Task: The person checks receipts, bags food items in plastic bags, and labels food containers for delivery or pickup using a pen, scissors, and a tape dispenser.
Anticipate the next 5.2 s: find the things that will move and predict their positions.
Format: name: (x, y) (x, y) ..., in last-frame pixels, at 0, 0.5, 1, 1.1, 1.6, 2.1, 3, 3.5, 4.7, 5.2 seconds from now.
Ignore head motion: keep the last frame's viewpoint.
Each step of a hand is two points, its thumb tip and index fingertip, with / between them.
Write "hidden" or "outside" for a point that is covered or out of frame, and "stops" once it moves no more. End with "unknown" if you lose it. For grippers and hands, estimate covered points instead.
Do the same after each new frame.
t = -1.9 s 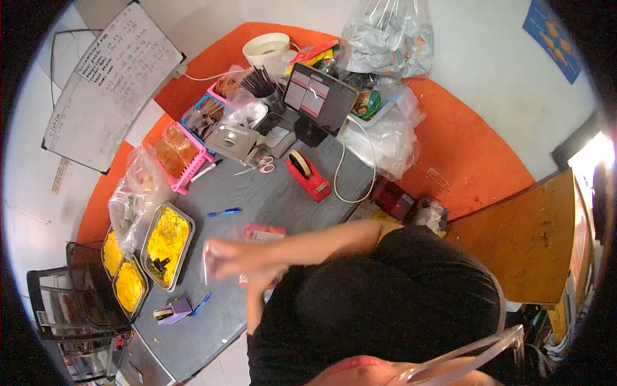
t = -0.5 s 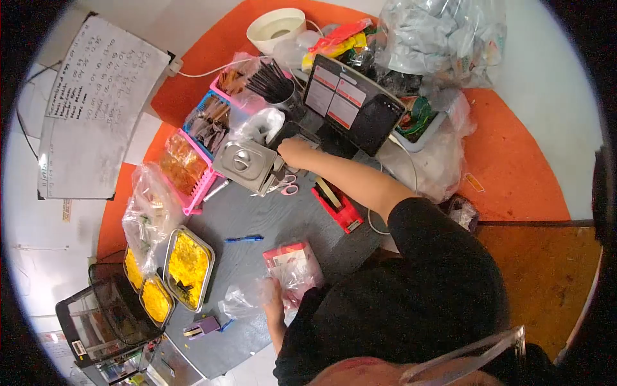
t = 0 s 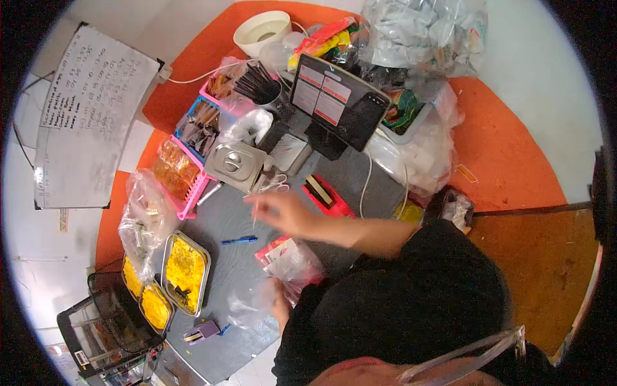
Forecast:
red food box in clear plastic bag: (288, 266) (286, 272) (286, 268) (286, 269) (287, 267) (287, 269) (286, 268) (290, 269) (421, 321) (445, 345)
thin white wrapped toothpick: (255, 212) (265, 250) (273, 278) (272, 279) (273, 277) (274, 278) hidden hidden hidden hidden
left hand: (277, 282)/(278, 281) (278, 286)/(272, 283) (272, 288)/(267, 282) (276, 291)/(268, 285) (278, 291)/(267, 284) (277, 292)/(267, 285) (276, 293)/(271, 287) (279, 296)/(275, 290) (419, 350)/(426, 345) (452, 364)/(455, 361)
right hand: (258, 215)/(254, 210) (285, 280)/(280, 276) (278, 287)/(272, 283) (279, 285)/(273, 281) (277, 283)/(271, 277) (279, 284)/(275, 282) (337, 219)/(340, 217) (340, 216)/(341, 195) (443, 384)/(460, 385) outside

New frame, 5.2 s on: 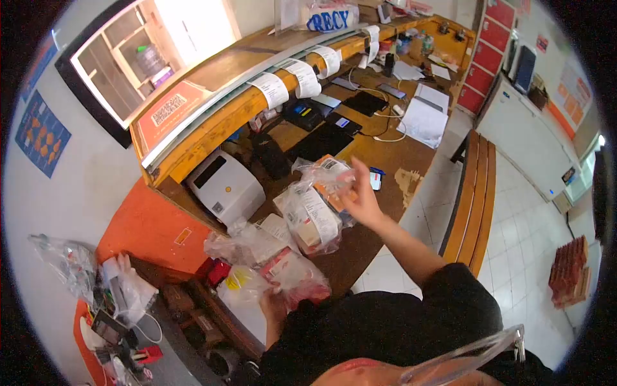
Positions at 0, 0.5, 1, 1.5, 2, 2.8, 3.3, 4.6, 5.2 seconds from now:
red food box in clear plastic bag: (292, 277) (291, 283) (294, 277) (293, 276) (288, 291) (288, 291) (288, 291) (303, 305) (304, 315)
long printed receipt: (328, 60) (328, 60) (327, 59) (326, 66) (303, 226) (306, 287) (304, 291) (314, 305) (318, 299)
left hand: (269, 289)/(272, 282) (271, 296)/(241, 310) (292, 283)/(279, 279) (293, 275)/(284, 270) (310, 225)/(302, 213) (324, 305)/(324, 301) (321, 315)/(319, 312) (325, 327)/(325, 325) (323, 378)/(319, 376)
right hand: (343, 190)/(354, 159) (283, 91)/(303, 63) (342, 63)/(367, 50) (339, 63)/(365, 50) (340, 207)/(339, 166) (281, 263)/(269, 253) (283, 262)/(271, 249) (340, 324)/(328, 300) (341, 342)/(333, 336)

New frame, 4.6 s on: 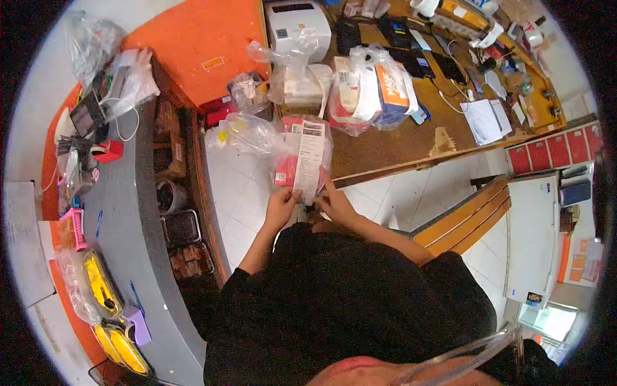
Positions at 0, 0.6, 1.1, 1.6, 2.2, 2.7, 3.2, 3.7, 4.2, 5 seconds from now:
left hand: (301, 194)/(301, 194) (257, 252)/(255, 248) (333, 325)/(338, 326) (355, 315)/(359, 312) (322, 339)/(327, 338) (255, 316)/(261, 318) (157, 246)/(162, 254) (121, 217)/(120, 222) (125, 223)/(126, 223) (133, 228)/(134, 230)
right hand: (316, 201)/(323, 168) (302, 223)/(299, 212) (283, 204)/(273, 194) (298, 318)/(291, 323) (269, 285)/(267, 281) (268, 249)/(267, 242) (179, 232)/(179, 227) (86, 147)/(83, 141) (81, 139)/(80, 132) (83, 139)/(82, 133)

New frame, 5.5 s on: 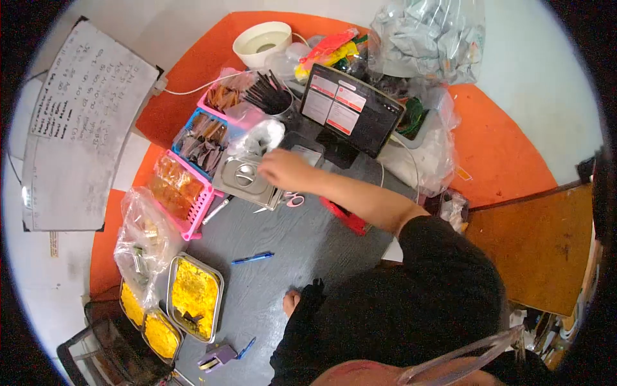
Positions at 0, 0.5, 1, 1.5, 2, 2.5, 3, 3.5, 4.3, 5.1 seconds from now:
steel pan lid: (245, 177) (231, 214) (248, 256) (230, 242) stops
steel pan of red sauce: (250, 187) (250, 187) (250, 187) (263, 199) (283, 242) (284, 247) stops
black sauce ladle: hidden hidden (278, 241) (278, 241) (306, 285) (283, 289) (285, 269) (297, 274) (300, 267) (300, 267)
left hand: (296, 294)/(296, 294) (293, 288)/(291, 284) (240, 273)/(241, 265) (253, 269)/(235, 266) (294, 284)/(291, 281) (295, 284)/(290, 279) (290, 297)/(287, 292) (290, 297)/(287, 293) (270, 294)/(268, 292) (319, 318)/(319, 315)
right hand: (267, 176)/(264, 171) (236, 218)/(229, 207) (279, 216)/(279, 210) (280, 230)/(279, 226) (324, 262)/(326, 242) (303, 266)/(292, 264) (312, 239)/(309, 237) (316, 271)/(314, 266) (277, 135)/(274, 131) (336, 281)/(330, 277)

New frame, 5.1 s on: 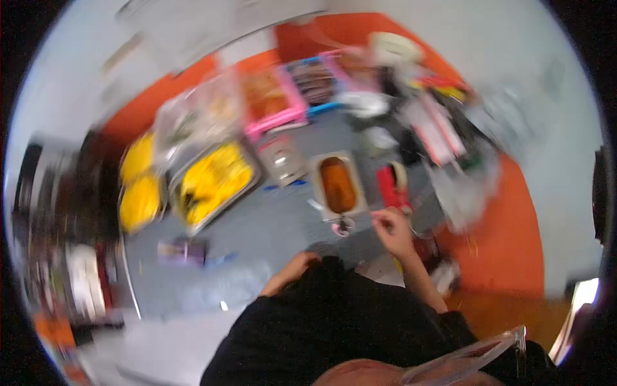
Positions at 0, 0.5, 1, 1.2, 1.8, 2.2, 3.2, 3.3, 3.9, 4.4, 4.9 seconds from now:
left hand: (320, 265)/(320, 263) (341, 308)/(339, 305) outside outside outside outside outside outside outside outside outside
right hand: (377, 222)/(374, 215) (370, 376)/(374, 372) outside outside outside outside outside outside outside unknown

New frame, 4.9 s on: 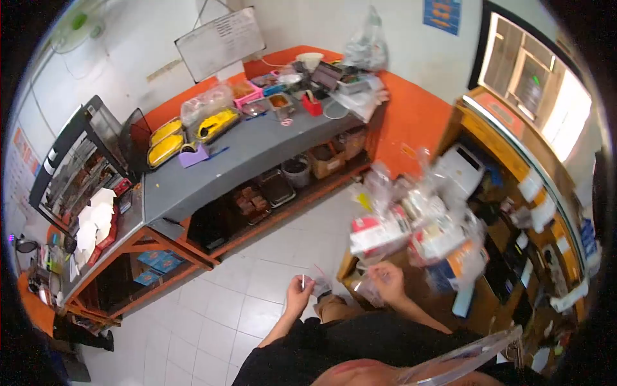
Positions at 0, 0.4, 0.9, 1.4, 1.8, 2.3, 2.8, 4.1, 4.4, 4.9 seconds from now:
black sauce ladle: hidden hidden (281, 109) (281, 109) (281, 109) (281, 109) (281, 109) (281, 101) (284, 104) (295, 112)
small clear zip bag: (316, 281) (265, 196) (249, 128) (244, 105) (247, 98) (257, 97) (265, 98) (252, 113) (249, 114) (261, 111)
small clear zip bags: (369, 288) (285, 188) (252, 124) (250, 102) (256, 105) stops
left hand: (313, 282)/(309, 281) (264, 191)/(265, 194) (248, 125)/(248, 127) (248, 105)/(241, 102) (245, 100)/(247, 101) (255, 94)/(253, 95) (266, 97)/(265, 98) (254, 111)/(252, 112) (255, 115)/(248, 111) (266, 114)/(260, 107)
right hand: (371, 273)/(372, 271) (276, 169)/(279, 167) (251, 112)/(251, 109) (251, 91)/(251, 89) (255, 94)/(255, 90) (262, 97)/(262, 99) (269, 97)/(271, 98) (279, 91)/(278, 89) (283, 93)/(282, 94) (300, 94)/(298, 99)

